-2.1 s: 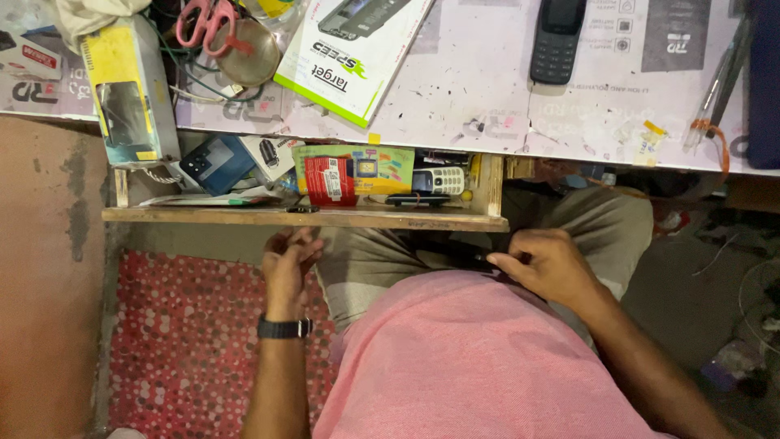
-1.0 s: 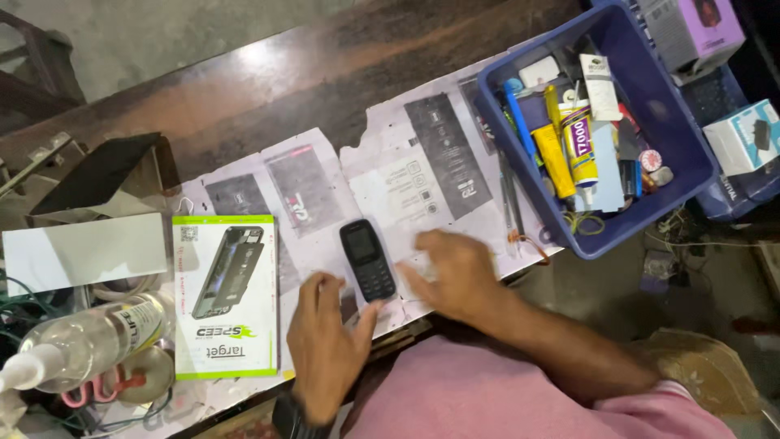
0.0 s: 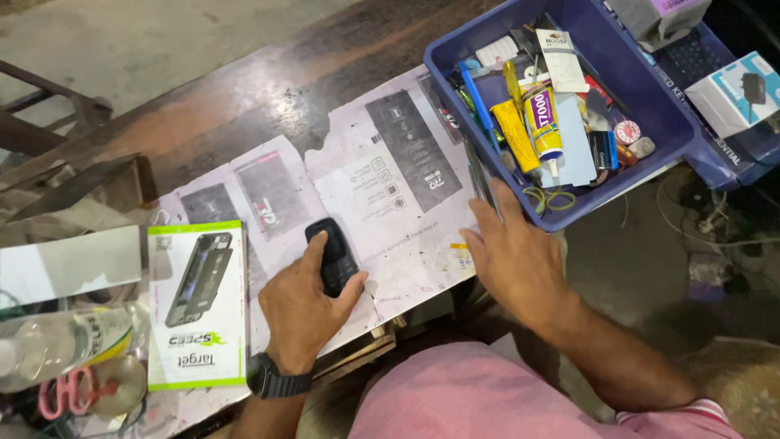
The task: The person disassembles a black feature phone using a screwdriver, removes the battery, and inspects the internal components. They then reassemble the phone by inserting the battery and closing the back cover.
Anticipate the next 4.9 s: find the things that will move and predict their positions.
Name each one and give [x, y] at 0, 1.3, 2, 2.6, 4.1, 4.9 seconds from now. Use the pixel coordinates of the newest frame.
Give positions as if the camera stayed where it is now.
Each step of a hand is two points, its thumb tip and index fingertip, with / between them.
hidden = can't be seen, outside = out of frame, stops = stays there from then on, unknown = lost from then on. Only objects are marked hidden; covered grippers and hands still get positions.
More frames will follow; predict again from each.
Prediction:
black feature phone: [333, 256] [338, 248] [342, 248] [349, 246] [317, 230] [300, 224]
left hand: [363, 277]/[322, 234] [345, 263]/[318, 229] [321, 249]/[301, 216] [337, 253]/[351, 236] [307, 238]/[311, 201] [298, 227]/[305, 202]
right hand: [468, 238]/[478, 208] [524, 168]/[532, 142] [520, 163]/[526, 143] [364, 243]/[352, 195] [322, 264]/[321, 228] [320, 246]/[313, 225]

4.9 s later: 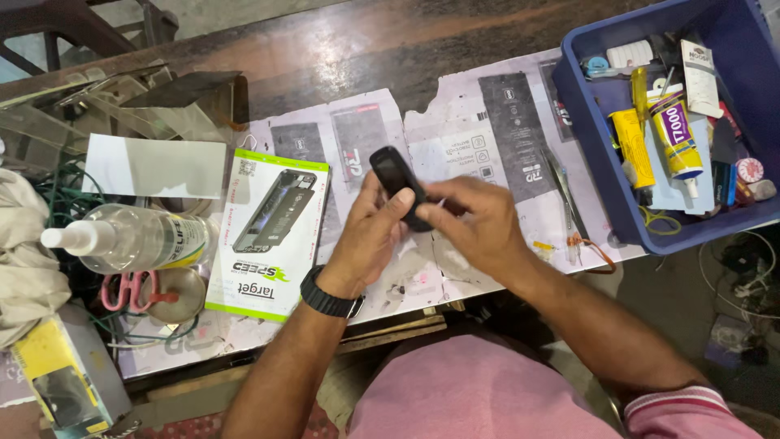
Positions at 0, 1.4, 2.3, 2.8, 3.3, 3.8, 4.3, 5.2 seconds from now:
black feature phone: [401, 189] [410, 199] [409, 196] [410, 192] [404, 202] [407, 204] [417, 199] [419, 203]
yellow screwdriver: [640, 98] [640, 98] [640, 98] [640, 98] [640, 98] [616, 113] [584, 135] [484, 189]
left hand: [402, 192]/[408, 168] [388, 180]/[420, 202] [391, 179]/[422, 195] [392, 175]/[416, 187] [416, 202]/[421, 185] [411, 200]/[424, 182] [407, 181]/[432, 177] [405, 180]/[434, 184]
right hand: [422, 215]/[420, 193] [416, 229]/[422, 203] [417, 230]/[422, 201] [419, 235]/[423, 201] [577, 204]/[577, 185] [616, 96]/[639, 62] [604, 131]/[590, 112] [463, 200]/[471, 180]

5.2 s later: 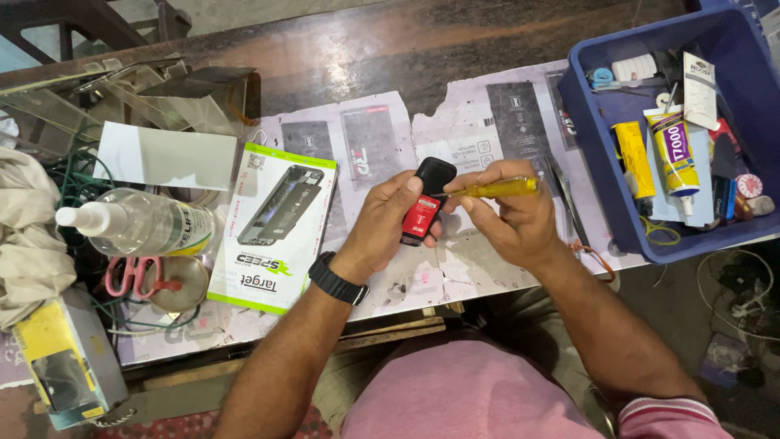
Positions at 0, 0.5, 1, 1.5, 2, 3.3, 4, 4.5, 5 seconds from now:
black feature phone: [425, 201] [425, 207] [424, 199] [422, 198] [419, 198] [426, 201] [421, 196] [360, 182] [418, 214]
red phone battery: [420, 217] [420, 225] [420, 223] [425, 221] [484, 211] [509, 209] stops
yellow screwdriver: [490, 189] [488, 173] [463, 207] [456, 208] [519, 185] [519, 194] [519, 194] [519, 194] [517, 184]
green precision screwdriver: hidden hidden hidden hidden hidden hidden [648, 79] [581, 167] [542, 174]
left hand: [413, 178]/[441, 183] [418, 177]/[443, 197] [424, 189]/[438, 183] [390, 162]/[437, 186] [375, 160]/[439, 174] [426, 196]/[426, 169] [420, 191]/[419, 164] [355, 172]/[349, 157] [418, 205]/[403, 169]
right hand: [469, 199]/[478, 179] [470, 186]/[479, 173] [450, 220]/[454, 208] [429, 224]/[443, 205] [498, 198]/[496, 192] [651, 122]/[649, 113] [661, 108]/[641, 101] [566, 204]/[567, 176] [520, 209]/[531, 184]

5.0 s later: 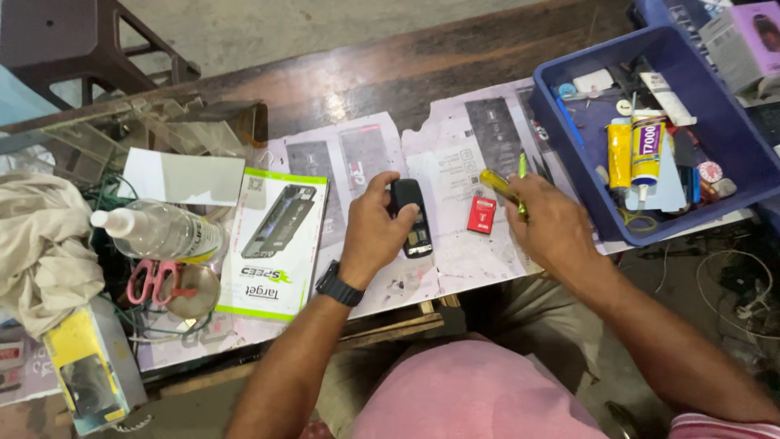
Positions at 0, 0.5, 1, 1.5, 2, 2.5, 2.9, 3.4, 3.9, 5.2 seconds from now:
black feature phone: [412, 218] [420, 222] [416, 213] [422, 224] [417, 221] [420, 226] [420, 224] [427, 221] [425, 220] [431, 223]
yellow screwdriver: [501, 188] [491, 185] [520, 177] stops
green precision screwdriver: [523, 178] [519, 169] [497, 183] [612, 159] [583, 165] [554, 189] [610, 168] [487, 167] [488, 167] [470, 176]
left hand: [411, 210]/[396, 178] [424, 213]/[402, 178] [447, 243]/[393, 194] [431, 242]/[395, 194] [442, 235]/[398, 192] [440, 229]/[405, 175] [437, 227]/[406, 176] [432, 251]/[417, 179] [419, 245]/[410, 210] [427, 250]/[414, 218]
right hand: [506, 211]/[513, 187] [505, 188]/[503, 172] [487, 212]/[486, 193] [585, 174]/[593, 154] [546, 164]/[557, 163] [573, 194]/[572, 182] [592, 170]/[602, 155] [484, 171]/[485, 158] [488, 172]/[511, 143] [466, 189]/[487, 155]

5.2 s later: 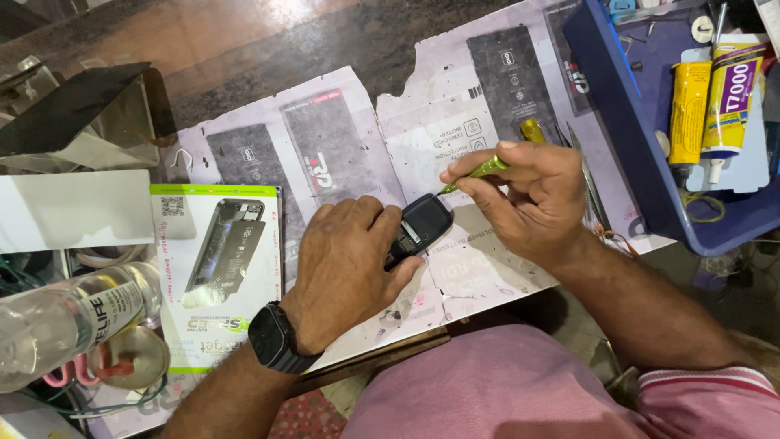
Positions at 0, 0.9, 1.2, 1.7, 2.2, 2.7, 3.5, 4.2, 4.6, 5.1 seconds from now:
black feature phone: [418, 228] [420, 228] [430, 228] [435, 243] [430, 242] [426, 240] [428, 232] [447, 199] [459, 185] [456, 177]
green precision screwdriver: [475, 173] [475, 238] [511, 216] [511, 259] [518, 256] [512, 248] [505, 229] [545, 194] [551, 185] [548, 178]
left hand: [415, 266]/[394, 224] [417, 260]/[397, 222] [421, 253]/[401, 210] [431, 261]/[406, 226] [427, 258]/[398, 227] [431, 260]/[396, 226] [433, 255]/[403, 221] [425, 249]/[420, 211] [421, 245]/[414, 174] [415, 233]/[411, 165]
right hand: [468, 186]/[505, 146] [467, 200]/[483, 174] [476, 225]/[470, 174] [463, 261]/[460, 225] [464, 258]/[457, 214] [458, 255]/[447, 211] [459, 229]/[453, 202] [502, 192]/[498, 171] [517, 175]/[507, 157] [512, 168]/[508, 159]

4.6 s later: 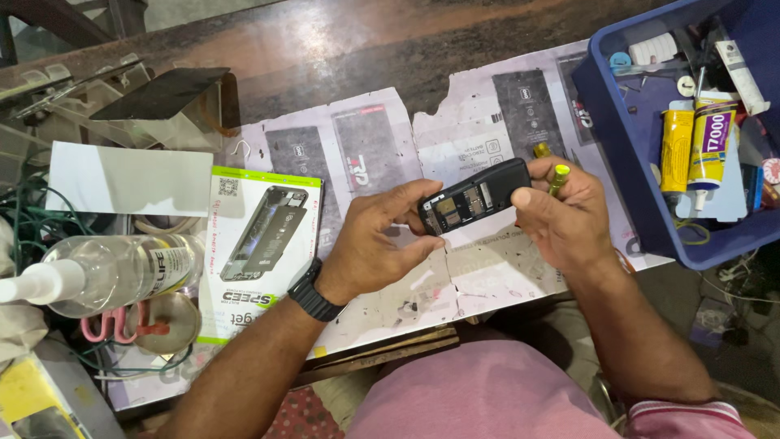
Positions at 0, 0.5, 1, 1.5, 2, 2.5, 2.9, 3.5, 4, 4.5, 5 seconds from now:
black feature phone: [475, 198] [473, 191] [428, 205] [406, 187] [428, 177] [423, 194] [418, 204] [411, 202] [424, 207] [424, 214] [416, 187]
green precision screwdriver: [558, 179] [556, 173] [547, 180] [571, 215] stops
left hand: [439, 247]/[440, 183] [434, 238]/[437, 177] [413, 209]/[415, 195] [415, 215]/[390, 144] [411, 191]/[395, 154] [408, 209]/[396, 180] [401, 207]/[390, 191] [401, 206]/[388, 190] [404, 204]/[399, 184] [423, 229]/[413, 203] [414, 208]/[388, 150]
right hand: [525, 194]/[517, 180] [521, 187]/[517, 181] [539, 196]/[541, 190] [454, 248]/[480, 159] [427, 218]/[415, 139] [425, 229]/[398, 161] [420, 231]/[397, 166] [417, 229]/[394, 168] [424, 200]/[392, 162] [421, 193]/[387, 173] [422, 193]/[392, 146]

